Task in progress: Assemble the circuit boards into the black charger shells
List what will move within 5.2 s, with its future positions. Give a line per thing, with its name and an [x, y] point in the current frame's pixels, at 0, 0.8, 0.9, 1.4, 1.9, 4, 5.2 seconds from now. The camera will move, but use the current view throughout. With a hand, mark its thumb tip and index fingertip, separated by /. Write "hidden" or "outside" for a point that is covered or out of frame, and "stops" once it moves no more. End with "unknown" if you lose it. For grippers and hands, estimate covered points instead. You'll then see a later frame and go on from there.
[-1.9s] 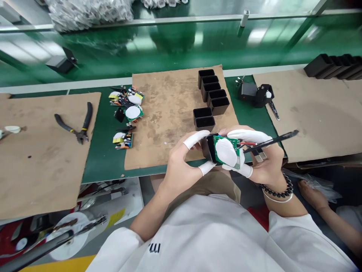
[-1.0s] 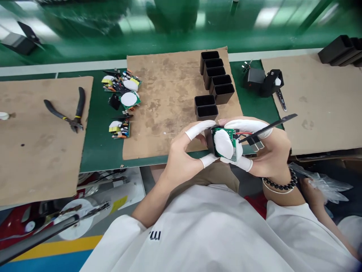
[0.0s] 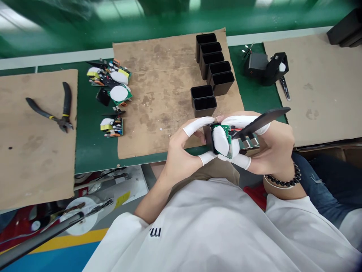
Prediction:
black charger shell: [209, 137] [207, 138] [207, 138] [209, 151] [209, 169] [176, 123] [188, 134]
green circuit board with plug cap: [223, 141] [208, 140] [208, 140] [210, 152] [209, 167] [252, 107] hidden
left hand: [220, 150]/[215, 122] [214, 150]/[204, 123] [213, 150]/[205, 122] [208, 166]/[211, 135] [206, 191]/[213, 161] [149, 135]/[121, 79] [191, 145]/[191, 109]
right hand: [218, 153]/[220, 141] [211, 152]/[206, 125] [213, 153]/[209, 118] [223, 138]/[211, 133] [218, 170]/[203, 158] [255, 108]/[240, 104] unknown

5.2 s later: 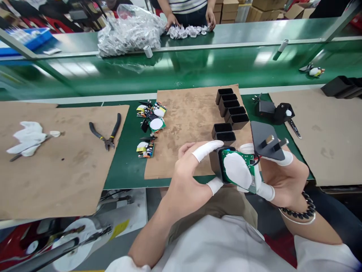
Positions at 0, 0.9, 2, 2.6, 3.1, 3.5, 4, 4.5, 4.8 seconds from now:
black charger shell: [219, 164] [220, 162] [223, 196] [240, 168] [235, 165] [277, 154] [265, 151] [270, 152] [261, 152]
green circuit board with plug cap: hidden [236, 167] [219, 187] [243, 165] [233, 160] hidden hidden hidden hidden
left hand: [218, 173]/[223, 144] [213, 171]/[225, 144] [213, 215]/[218, 171] [235, 174]/[227, 154] [221, 167]/[224, 153] [216, 167]/[216, 151] [236, 170]/[233, 148] [254, 164]/[247, 140] [256, 170]/[241, 141]

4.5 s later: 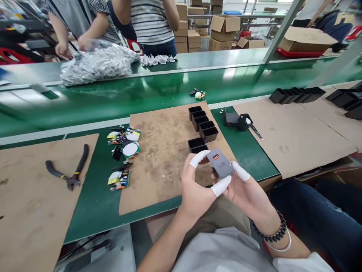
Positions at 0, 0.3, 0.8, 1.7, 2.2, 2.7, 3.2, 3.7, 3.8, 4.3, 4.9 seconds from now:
black charger shell: [221, 164] [212, 165] [196, 161] [196, 164] [164, 95] [145, 89] stops
black charger shell: [200, 150] [200, 150] [200, 150] [200, 150] [200, 150] [200, 150] [200, 150] [200, 150] [200, 150] [189, 159] [186, 146]
green circuit board with plug cap: [200, 95] [200, 95] [200, 95] [200, 95] [200, 95] [133, 95] [152, 119] [146, 127] [134, 126] [255, 158] [230, 168]
left hand: [223, 173]/[212, 153] [223, 179]/[207, 154] [212, 172]/[197, 152] [218, 181]/[201, 154] [188, 186]/[189, 172] [189, 184]/[190, 174] [188, 183]/[191, 173] [196, 174]/[184, 152] [200, 168]/[190, 145] [189, 163]/[187, 153] [187, 156]/[180, 140]
right hand: [230, 160]/[216, 164] [227, 152]/[222, 156] [220, 167]/[225, 155] [214, 190]/[213, 146] [180, 105]/[183, 92] [149, 103]/[152, 98] [158, 118]/[161, 113] [152, 123]/[156, 119] [152, 117]/[155, 119] [254, 150]/[230, 143] [233, 171]/[224, 159]

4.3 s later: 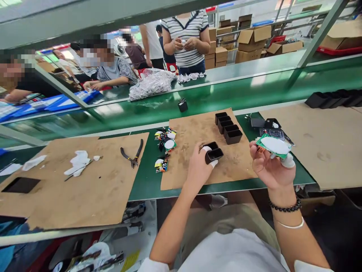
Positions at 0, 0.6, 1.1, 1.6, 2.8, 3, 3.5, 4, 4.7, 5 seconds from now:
black charger shell: [214, 156] [212, 144] [217, 147] [220, 153] [223, 160] [224, 160] [222, 161] [217, 162] [212, 164] [211, 162]
green circuit board with plug cap: [274, 146] [253, 158] [232, 142] [232, 152] [233, 161] [234, 161] [232, 161] [223, 160] [217, 161] hidden
left hand: [214, 159]/[213, 150] [212, 153]/[208, 139] [219, 155]/[214, 139] [221, 163]/[223, 138] [225, 169]/[229, 144] [224, 170]/[230, 145] [225, 170]/[229, 146] [223, 171]/[217, 150] [213, 168]/[210, 152] [208, 167]/[209, 152]
right hand: [277, 146]/[254, 141] [256, 164]/[247, 155] [229, 156]/[232, 135] [231, 161]/[230, 144] [237, 168]/[233, 152] [237, 169]/[232, 152] [236, 166]/[230, 153] [228, 158]/[225, 140] [216, 157]/[215, 154] [214, 162]/[216, 160]

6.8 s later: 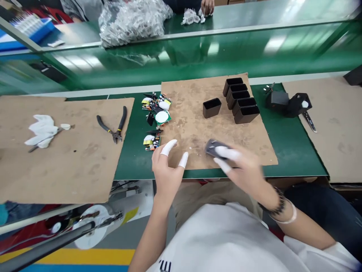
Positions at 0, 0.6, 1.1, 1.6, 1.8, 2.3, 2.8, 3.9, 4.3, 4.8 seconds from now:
black charger shell: [215, 149] [217, 153] [220, 152] [219, 150] [219, 155] [194, 143] [207, 69] [172, 58] stops
black charger shell: [212, 108] [212, 108] [212, 108] [212, 108] [212, 108] [212, 108] [212, 108] [212, 108] [212, 108] [203, 146]
green circuit board with plug cap: [152, 141] [152, 141] [152, 141] [152, 141] [152, 141] [152, 141] [152, 141] [178, 143] [236, 147] [224, 137]
left hand: [182, 154]/[175, 143] [212, 166]/[203, 140] [232, 156]/[217, 136] [234, 159]/[211, 135] [222, 170]/[208, 137] [187, 143]/[197, 137] [203, 156]/[206, 148] [181, 158]/[169, 149] [216, 173]/[213, 158] [212, 150]/[200, 126]
right hand: [219, 157]/[214, 151] [215, 161]/[217, 152] [226, 143]/[216, 146] [226, 146]/[222, 146] [236, 138]/[234, 139] [207, 137]/[196, 134] [206, 65]/[211, 59] [173, 162]/[173, 151] [232, 155]/[233, 141] [230, 139]/[229, 136]

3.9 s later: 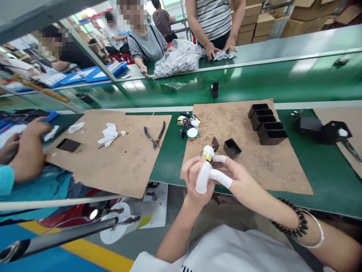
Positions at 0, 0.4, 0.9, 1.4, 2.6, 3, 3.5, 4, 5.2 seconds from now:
black charger shell: [232, 148] [232, 148] [229, 161] [236, 171] [235, 163] [246, 167] [251, 170] [252, 171] [248, 172]
green circuit board with plug cap: [208, 154] [264, 165] [249, 155] [247, 154] [253, 160] [266, 173] [277, 176] [275, 177] [252, 175]
left hand: [209, 168]/[204, 159] [242, 188]/[242, 172] [236, 165]/[227, 142] [237, 178]/[227, 153] [242, 174]/[235, 152] [255, 180]/[253, 151] [258, 186]/[260, 154] [260, 187]/[263, 155] [258, 189]/[248, 157]
right hand: [206, 170]/[204, 161] [260, 172]/[260, 159] [255, 157]/[254, 154] [256, 155]/[250, 154] [252, 176]/[254, 152] [266, 185]/[267, 163] [283, 187]/[280, 169] [278, 187]/[279, 169] [264, 195]/[270, 146]

